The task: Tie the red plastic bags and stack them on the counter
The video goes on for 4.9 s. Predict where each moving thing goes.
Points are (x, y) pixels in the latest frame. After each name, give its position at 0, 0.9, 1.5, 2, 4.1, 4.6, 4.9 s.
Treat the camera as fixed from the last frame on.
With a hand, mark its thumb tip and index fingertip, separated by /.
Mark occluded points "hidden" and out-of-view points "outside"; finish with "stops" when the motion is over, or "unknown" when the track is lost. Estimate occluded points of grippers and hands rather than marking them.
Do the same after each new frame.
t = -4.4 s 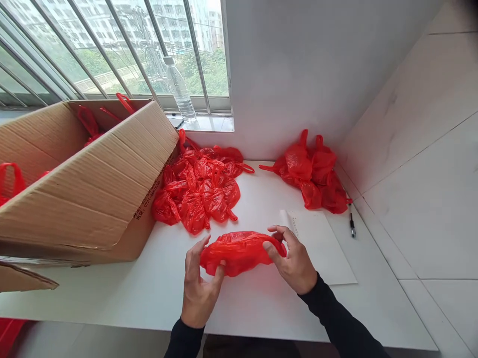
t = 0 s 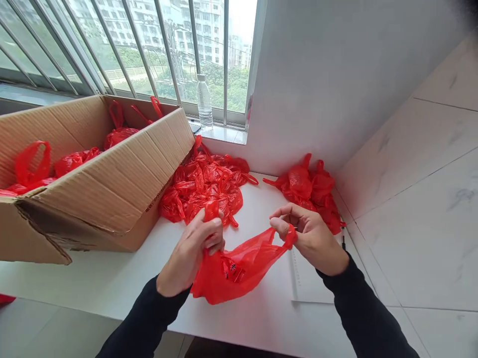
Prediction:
red plastic bag of sweets: (235, 271) (242, 265) (239, 272) (237, 272) (234, 163) stops
red plastic bag of sweets: (299, 181) (299, 181) (299, 181) (299, 181) (299, 181) (299, 181) (290, 174)
left hand: (224, 225)/(224, 231) (240, 225)/(247, 243) (228, 250)/(238, 238) (225, 248)/(235, 231) (239, 165)/(236, 161) (299, 170)/(291, 171) (284, 164)/(286, 166)
right hand: (271, 222)/(271, 225) (254, 228)/(251, 233) (242, 242)/(231, 237) (242, 234)/(241, 237) unknown

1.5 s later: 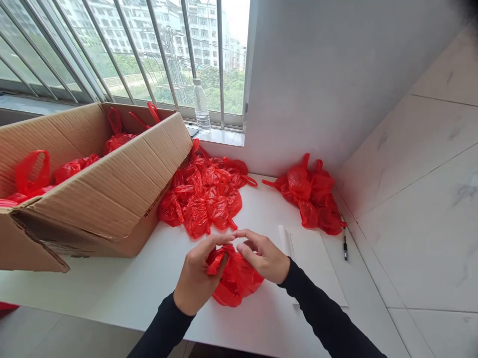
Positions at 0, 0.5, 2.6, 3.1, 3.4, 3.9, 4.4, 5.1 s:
red plastic bag of sweets: (236, 276) (235, 277) (233, 165) stops
red plastic bag of sweets: (297, 180) (297, 180) (297, 180) (297, 180) (289, 175) (243, 249) (236, 261) (240, 253)
left hand: (225, 254)/(235, 242) (223, 253)/(232, 235) (237, 167)/(234, 163) (297, 170)/(290, 172) (282, 165)/(284, 167) (230, 234)/(230, 233) (223, 249)/(223, 250) (207, 243)/(209, 236)
right hand: (240, 246)/(228, 241) (239, 238)/(238, 240) unknown

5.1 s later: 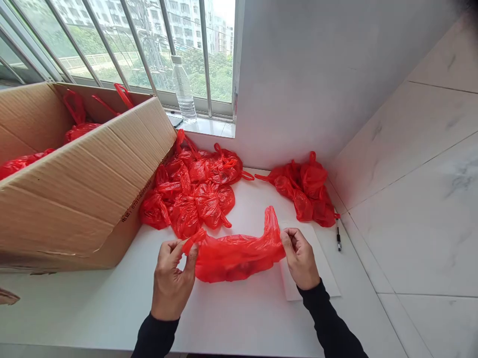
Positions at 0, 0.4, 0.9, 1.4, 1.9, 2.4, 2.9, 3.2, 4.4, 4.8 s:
red plastic bag of sweets: (235, 257) (232, 260) (235, 265) (232, 262) (236, 266) (231, 270) (236, 266) (237, 265) (245, 271) (252, 269)
left hand: (197, 251)/(199, 243) (212, 281)/(204, 267) (208, 265)/(210, 253) (211, 270)/(200, 275) (205, 270)/(200, 270) (215, 267)/(212, 264) (207, 249)/(213, 242) (230, 261)/(215, 240) (228, 273)/(217, 245) (228, 304)/(213, 242)
right hand: (284, 236)/(280, 240) (248, 271)/(237, 272) (252, 268)/(247, 273) (245, 277)/(236, 271) (246, 260)/(244, 238) (233, 263)/(228, 263) (256, 257)/(252, 262) (253, 267)/(247, 263) (279, 266)/(271, 243) (309, 263)/(309, 259)

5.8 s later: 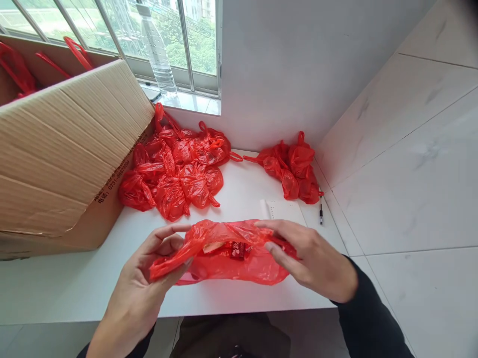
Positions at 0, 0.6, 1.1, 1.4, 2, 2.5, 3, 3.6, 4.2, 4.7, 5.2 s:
red plastic bag of sweets: (233, 253) (218, 258) (219, 260) (220, 256) (220, 255) (221, 252) (214, 250) (216, 252) (222, 258) (136, 170) (137, 181)
left hand: (194, 255)/(189, 227) (203, 208)/(212, 220) (231, 220)/(229, 241) (218, 213)/(233, 223) (199, 237)/(229, 218) (195, 242)/(206, 217) (214, 254)/(219, 228) (217, 256)/(224, 232) (196, 263)/(207, 239) (136, 188)/(122, 161) unknown
right hand: (270, 245)/(256, 233) (243, 227)/(222, 218) (233, 221)/(216, 206) (234, 223)/(229, 221) (226, 216)/(209, 214) (234, 216)/(233, 223) (233, 231)/(225, 224) (228, 247)/(220, 236) (251, 225)/(244, 227) (261, 232)/(256, 229) (277, 179)/(275, 174)

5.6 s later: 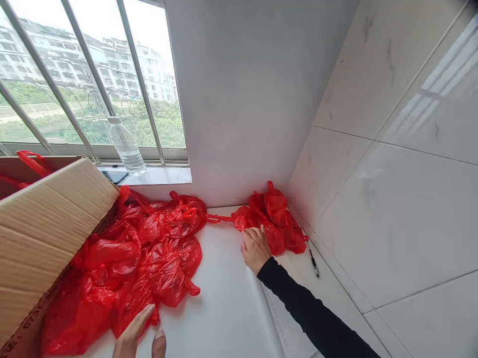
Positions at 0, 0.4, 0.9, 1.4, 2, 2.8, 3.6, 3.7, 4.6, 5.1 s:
red plastic bag of sweets: (248, 221) (218, 322) outside outside outside outside outside outside outside outside
right hand: (243, 243)/(239, 234) outside (255, 319)/(249, 322) (265, 301)/(262, 307) outside outside/(212, 356) outside outside outside outside

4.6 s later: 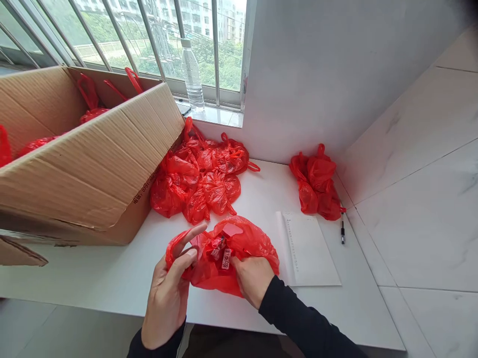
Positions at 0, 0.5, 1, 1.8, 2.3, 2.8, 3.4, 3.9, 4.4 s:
red plastic bag of sweets: (230, 258) (236, 262) (237, 257) (270, 245) (264, 272) (252, 268) (253, 265) (253, 260) (251, 270)
left hand: (199, 249)/(200, 226) (215, 255)/(213, 235) unknown
right hand: (241, 274)/(231, 259) (267, 265)/(256, 258) (262, 251)/(264, 248) (309, 232)/(306, 230) (268, 237)/(259, 222) (265, 231)/(251, 222) (259, 231)/(257, 233) (282, 241)/(280, 238) (290, 245)/(281, 247)

